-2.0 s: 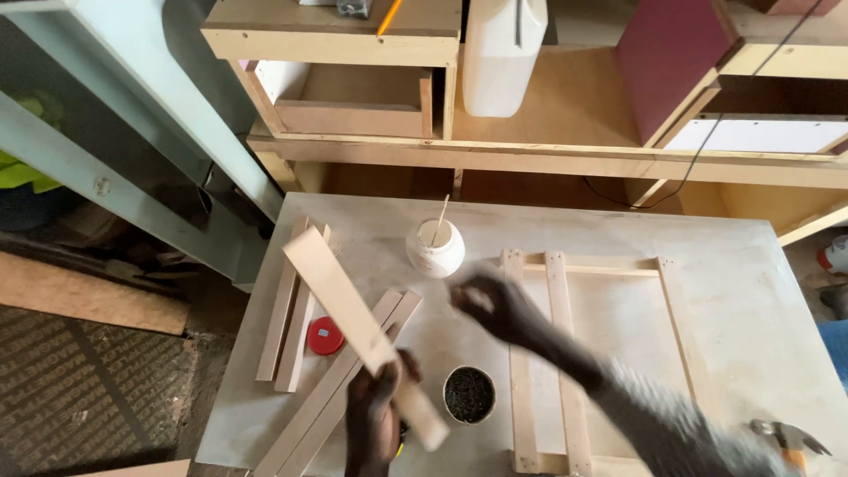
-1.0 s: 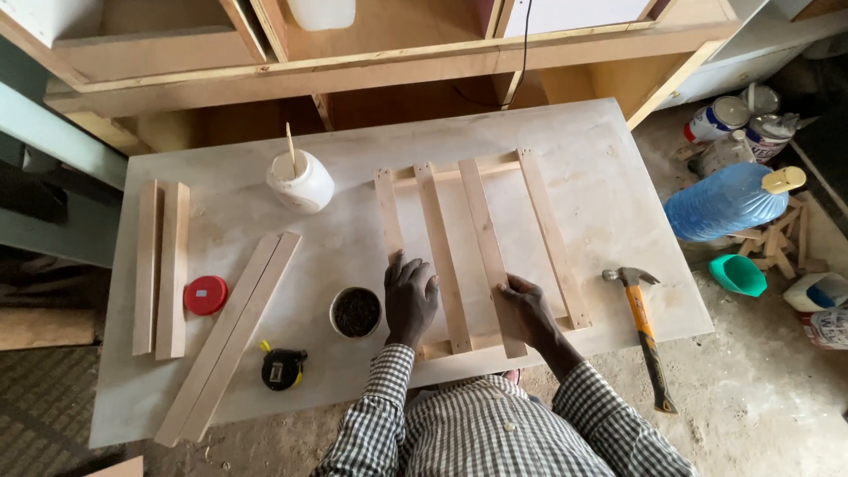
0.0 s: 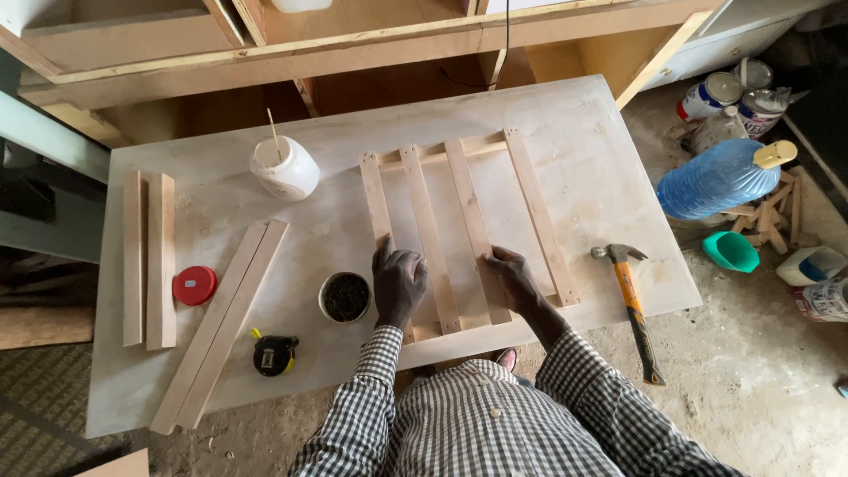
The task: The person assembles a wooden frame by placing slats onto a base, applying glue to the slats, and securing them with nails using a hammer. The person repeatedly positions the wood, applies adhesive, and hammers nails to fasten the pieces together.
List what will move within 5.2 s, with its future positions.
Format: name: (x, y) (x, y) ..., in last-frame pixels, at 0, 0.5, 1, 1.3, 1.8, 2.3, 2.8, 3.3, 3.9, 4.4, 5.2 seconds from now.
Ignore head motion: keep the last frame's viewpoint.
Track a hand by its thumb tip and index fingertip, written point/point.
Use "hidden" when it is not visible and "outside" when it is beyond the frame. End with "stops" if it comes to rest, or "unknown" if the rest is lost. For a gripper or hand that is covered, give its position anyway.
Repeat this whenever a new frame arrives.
left hand: (424, 263)/(418, 257) (426, 263)/(420, 258) (425, 265)/(420, 258) (426, 264)/(420, 258) (426, 263)/(421, 259) (427, 262)/(421, 257) (426, 264)/(420, 259) (425, 264)/(419, 258) (424, 265)/(419, 261) (235, 325)/(213, 320) (191, 343)/(194, 341)
right hand: (485, 258)/(480, 251) (486, 258)/(482, 252) (486, 258)/(481, 253) (487, 258)/(482, 253) (479, 260)/(474, 257) (478, 261)/(473, 258) (477, 258)/(473, 254) (498, 283)/(500, 265) (497, 329)/(500, 302) (504, 336)/(500, 302) (510, 337)/(500, 302)

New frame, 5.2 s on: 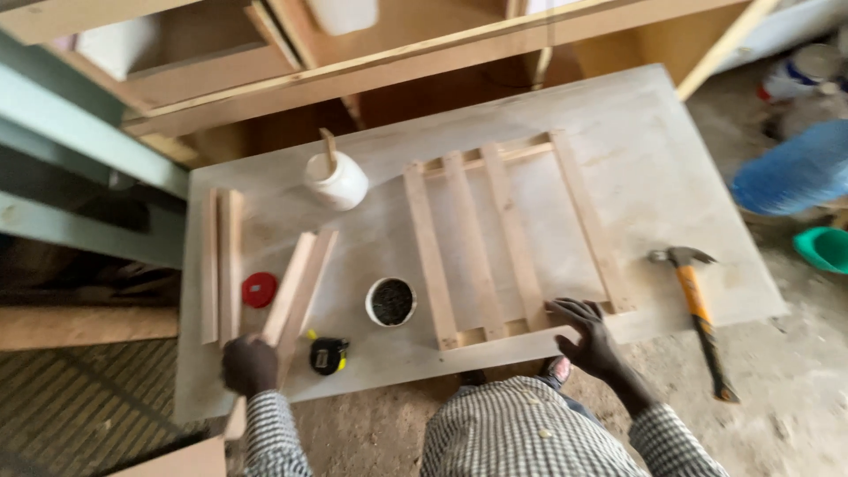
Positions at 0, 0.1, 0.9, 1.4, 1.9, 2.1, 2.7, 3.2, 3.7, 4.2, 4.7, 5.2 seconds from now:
light wooden slat: (272, 331) (254, 339) (496, 240) (496, 236) (494, 237) (491, 236) (491, 240) (486, 243) (493, 238) stops
left hand: (258, 340)/(260, 338) (246, 339)/(246, 341) (512, 268)/(483, 239) (512, 251)/(488, 225) (504, 245)/(500, 221) (503, 243)/(499, 222) (481, 182)/(470, 156) (475, 164)/(468, 144) (516, 271)/(520, 250) (400, 307)/(400, 298) (398, 307)/(396, 297) (471, 330)/(466, 316)
right hand: (559, 342)/(548, 306) (559, 343)/(548, 307) (567, 344)/(551, 305) (568, 344)/(551, 303) (570, 343)/(552, 301) (569, 343)/(553, 299) (561, 340)/(551, 301) (554, 340)/(547, 299) (541, 331)/(548, 301) (581, 335)/(576, 297) (693, 351)/(734, 340) (712, 331)/(678, 330)

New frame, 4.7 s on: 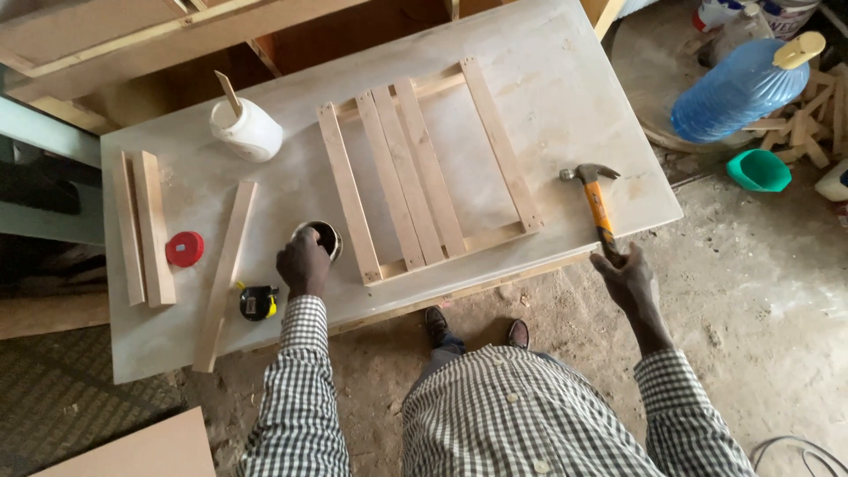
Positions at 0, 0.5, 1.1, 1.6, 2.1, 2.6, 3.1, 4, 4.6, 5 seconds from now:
claw hammer with orange and black handle: (604, 229) (586, 231) (607, 236) (557, 291) (532, 285) (519, 288) (521, 286) (552, 282) (583, 265) (539, 285)
small dark nail: hidden hidden (443, 257) (442, 248) (455, 236) (455, 239) (458, 241) (451, 243) stops
left hand: (319, 248)/(317, 239) (368, 252)/(365, 239) (434, 256)/(438, 255) (436, 247)/(434, 237) (458, 238)/(461, 239) (460, 240)/(459, 241) (461, 244)/(460, 243) (450, 260)/(440, 234) (465, 287)/(438, 248) (458, 291)/(436, 249)
right hand: (591, 256)/(630, 243) (607, 236)/(582, 240) (603, 226)/(586, 226) (544, 296)/(544, 297) (516, 293)/(516, 286) (514, 299)/(509, 264) (512, 301)/(509, 257) (544, 280)/(548, 250) (577, 262)/(585, 236) (532, 288)/(534, 259)

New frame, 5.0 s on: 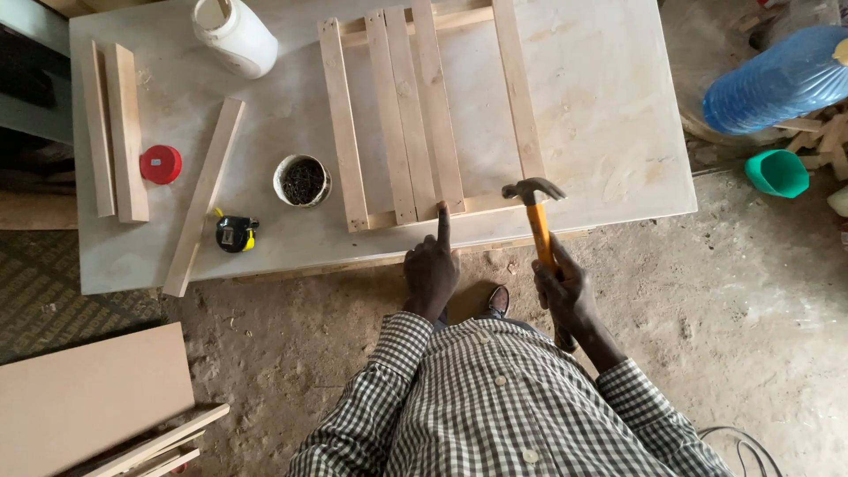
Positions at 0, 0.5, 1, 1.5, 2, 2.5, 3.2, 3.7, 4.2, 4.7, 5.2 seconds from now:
claw hammer with orange and black handle: (547, 262) (532, 267) (524, 260) (524, 262) (604, 199) stops
left hand: (458, 254)/(442, 207) (460, 258)/(438, 207) (465, 261)/(441, 208) (471, 261)/(448, 211) (479, 261)/(457, 242) (475, 264)/(456, 240) (477, 266)/(458, 237) (487, 254)/(456, 225) (486, 256)/(457, 228) stops
right hand: (538, 265)/(545, 234) (522, 269)/(525, 238) (516, 256)/(514, 229) (521, 251)/(513, 232) (597, 181)/(597, 183) (469, 179)/(472, 192) (472, 181)/(478, 196) (467, 182)/(474, 193) (455, 124)/(455, 134) stops

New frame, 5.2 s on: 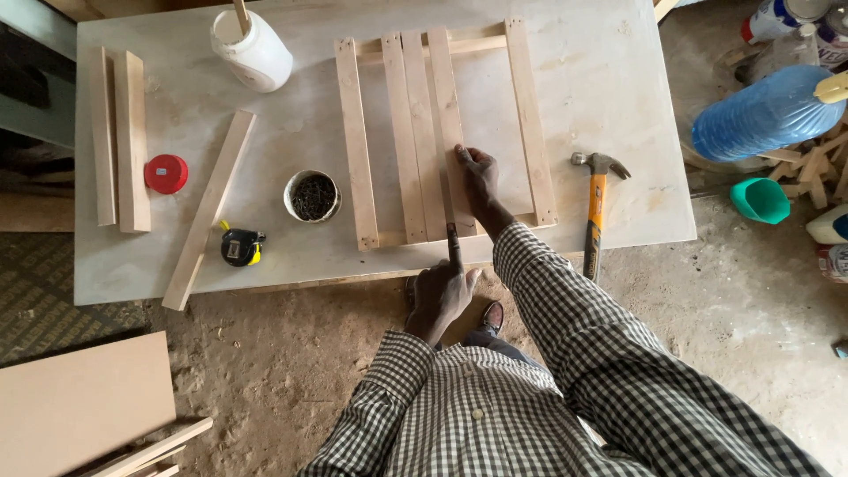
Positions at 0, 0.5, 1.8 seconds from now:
right hand: (456, 147)/(453, 157) (493, 187)/(494, 188) (474, 235)/(478, 236)

